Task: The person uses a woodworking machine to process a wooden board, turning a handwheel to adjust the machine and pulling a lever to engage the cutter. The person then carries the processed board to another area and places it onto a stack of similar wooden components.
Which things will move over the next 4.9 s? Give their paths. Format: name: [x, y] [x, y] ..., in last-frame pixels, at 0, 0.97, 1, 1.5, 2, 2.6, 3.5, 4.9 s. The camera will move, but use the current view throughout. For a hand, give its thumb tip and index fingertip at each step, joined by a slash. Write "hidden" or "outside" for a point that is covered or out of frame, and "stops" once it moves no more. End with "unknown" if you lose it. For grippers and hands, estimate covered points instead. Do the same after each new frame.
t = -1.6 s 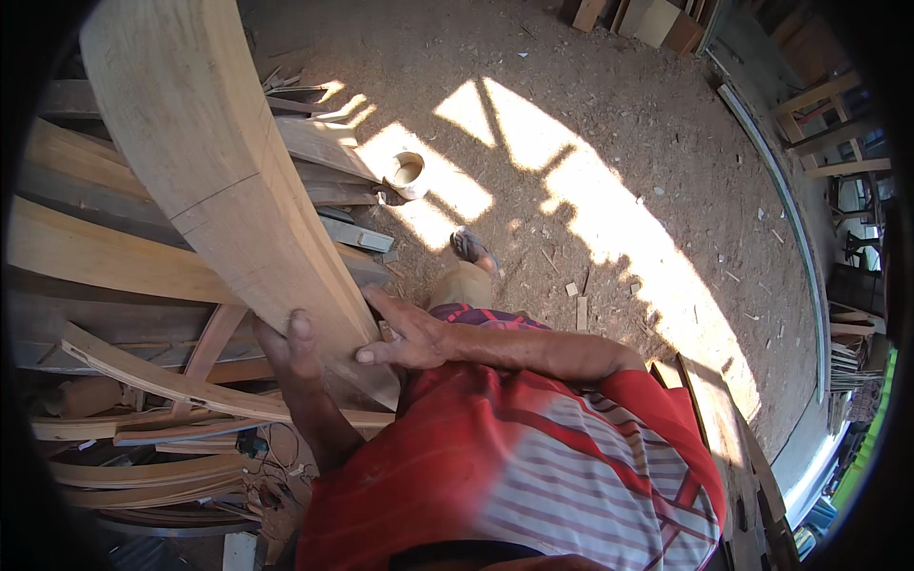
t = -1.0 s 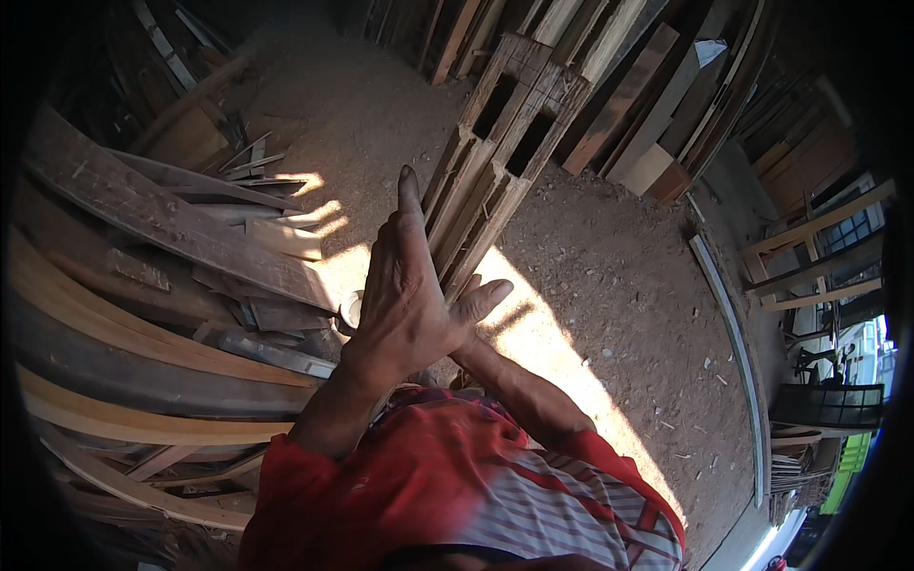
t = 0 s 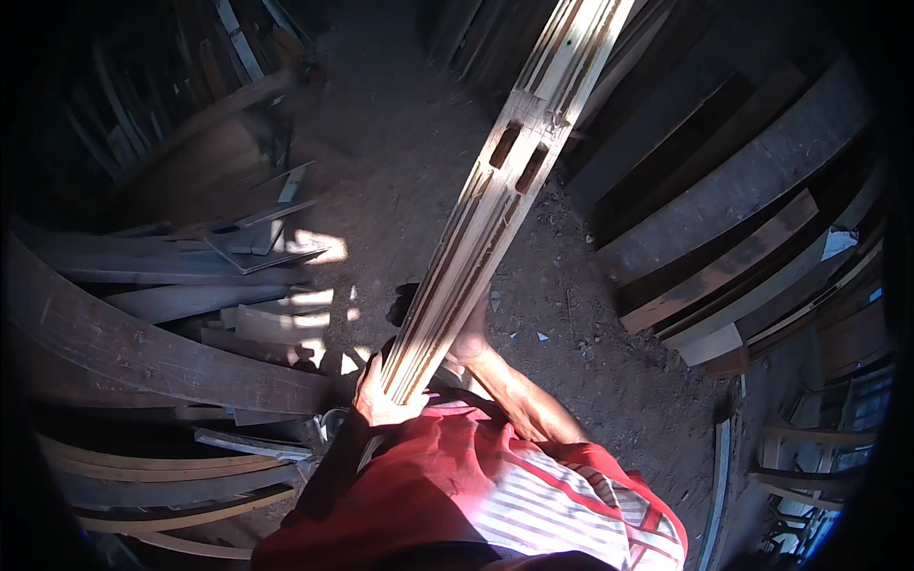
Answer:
long grooved wooden board with mortises: [511, 131] [377, 37] [373, 37] outside outside outside outside outside
long grooved wooden board with mortises: [540, 151] [390, 36] [386, 36] outside outside outside outside outside
left hand: [422, 401]/[398, 348] [381, 106]/[358, 103] [381, 102]/[358, 100] [365, 40]/[352, 37] [365, 6]/[355, 7] outside outside outside
right hand: [493, 281]/[412, 283] [386, 88]/[367, 99] [385, 86]/[368, 96] [367, 5]/[362, 12] outside outside outside outside

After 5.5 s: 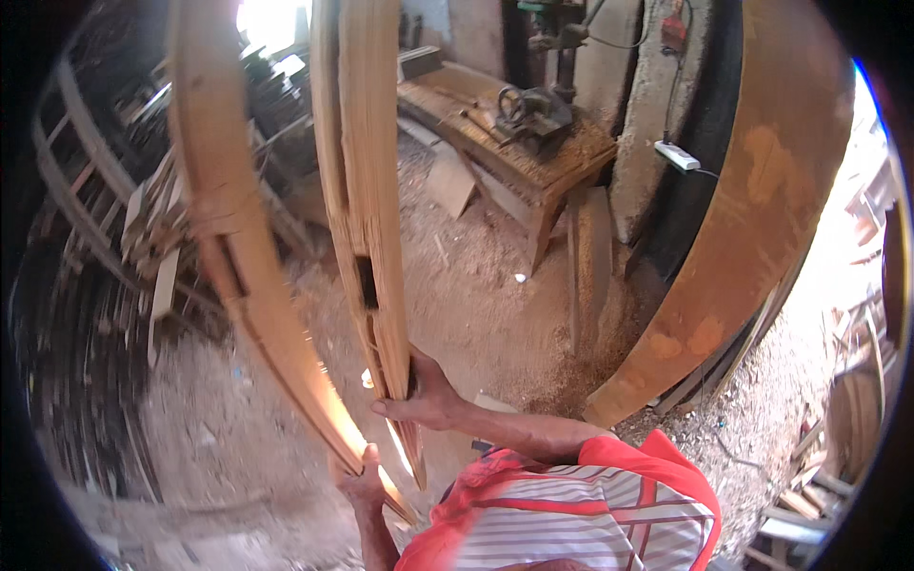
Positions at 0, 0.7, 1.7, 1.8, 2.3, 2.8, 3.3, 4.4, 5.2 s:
long grooved wooden board with mortises: [236, 250] [182, 184] [303, 68] [323, 67] [427, 56] [519, 110] [435, 69] [458, 55] [454, 40]
long grooved wooden board with mortises: [371, 257] [643, 203] [665, 196] [672, 195] [619, 129] [513, 24] stops
left hand: [370, 450]/[350, 441] [275, 243]/[276, 241] [360, 133]/[352, 135] [371, 133]/[365, 133] [389, 121]/[388, 115] [413, 134]/[429, 108] [405, 100]/[426, 84] [428, 94]/[434, 92] [496, 126]/[503, 125]
right hand: [373, 405]/[377, 356] [527, 214]/[564, 213] [631, 204]/[651, 216] [637, 203]/[653, 216] [600, 154]/[623, 165] [459, 39]/[494, 0] [467, 39]/[491, 10] [466, 63]/[480, 54] [465, 50]/[477, 40]

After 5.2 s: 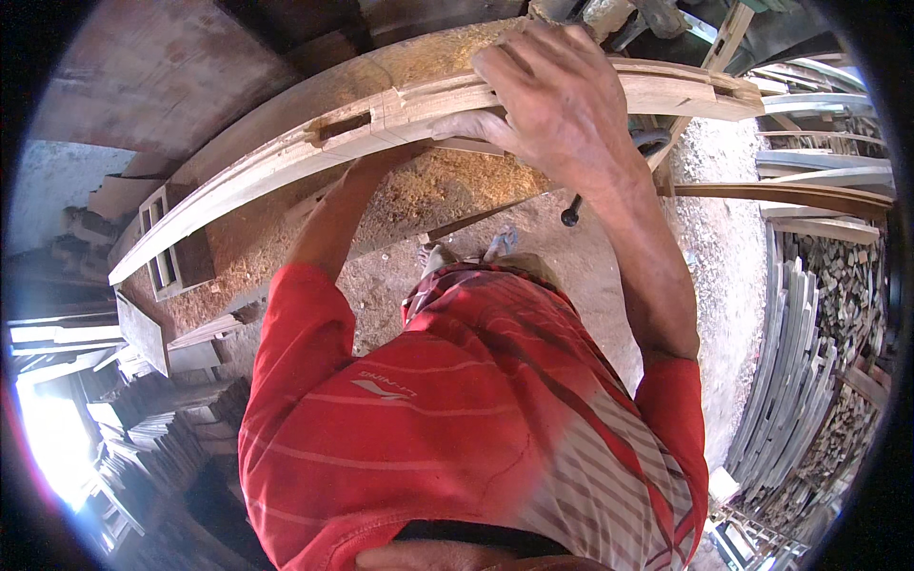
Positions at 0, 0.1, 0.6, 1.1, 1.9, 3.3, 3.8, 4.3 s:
long grooved wooden board with mortises: [350, 128] [344, 133] [338, 127] [332, 184] [357, 144] [361, 129] [326, 132] [332, 129]
short reddish wood strip: [468, 146] [468, 146] [466, 132] [453, 112] [556, 76] [639, 68] stops
left hand: [427, 133]/[425, 118] [433, 135]/[432, 119] [442, 132]/[442, 115] [418, 134]/[422, 114] [528, 101]/[520, 88] [471, 119]/[479, 111] [238, 177]/[262, 150] [241, 163]/[259, 148]
right hand: [465, 124]/[492, 67] [463, 118]/[488, 71] [459, 106]/[480, 28] [428, 186]/[467, 163] [455, 169]/[457, 126] [434, 137]/[454, 99] [403, 121]/[411, 83] [397, 123]/[412, 82]

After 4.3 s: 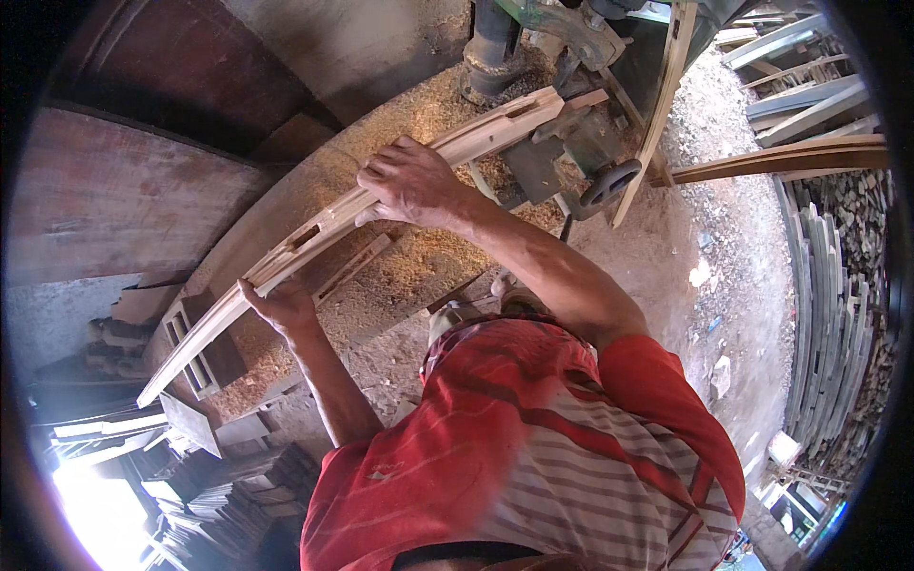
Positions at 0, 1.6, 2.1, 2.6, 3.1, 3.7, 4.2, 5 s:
long grooved wooden board with mortises: [311, 237] [424, 165] [483, 136] [490, 129] [472, 138] [471, 139] [466, 143] [480, 136]
long grooved wooden board with mortises: [668, 83] [668, 83] [668, 83] [708, 53] [724, 32] [788, 69] [765, 52] [728, 102]
left hand: [241, 282]/[253, 260] [341, 212]/[357, 196] [400, 172]/[416, 165] [404, 173]/[414, 167] [402, 180]/[410, 169] [400, 169]/[415, 159] [394, 174]/[411, 167] [440, 195]/[418, 195]
right hand: [365, 225]/[369, 179] [643, 85]/[650, 71] [665, 78]/[670, 66] [664, 38]/[692, 41] [650, 42]/[672, 36] [731, 63]/[744, 70] [719, 45]/[728, 51] [651, 136]/[652, 128]

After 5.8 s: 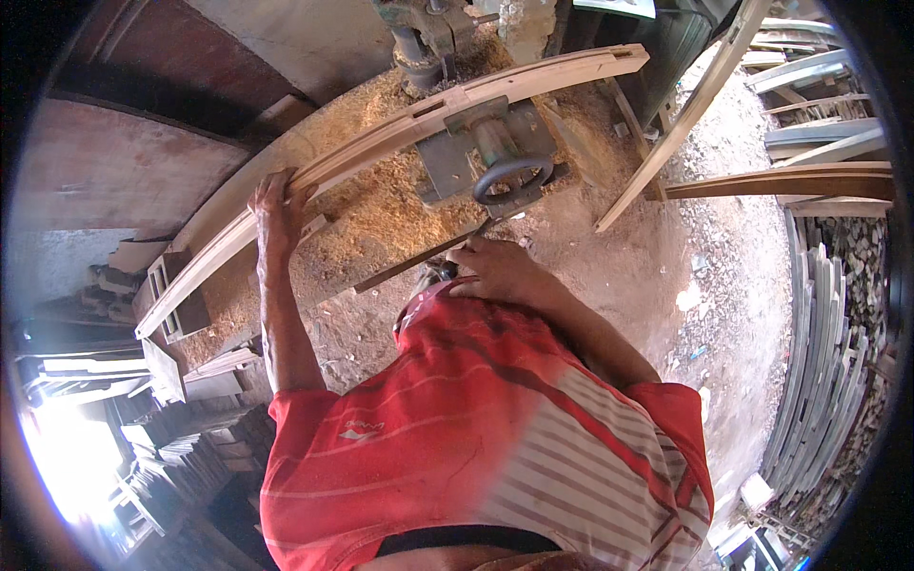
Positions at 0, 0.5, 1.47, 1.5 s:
long grooved wooden board with mortises: [426, 117] [438, 110] [450, 106] [450, 106]
black lever handle with ball knob: [451, 266] [475, 234] [508, 219] [508, 219]
left hand: [311, 188]/[294, 170] [326, 179]/[308, 160] [341, 170]/[320, 151] [341, 169]/[321, 151]
right hand: [456, 292]/[457, 260] [437, 279]/[446, 269] [502, 231]/[511, 244] [502, 231]/[512, 243]

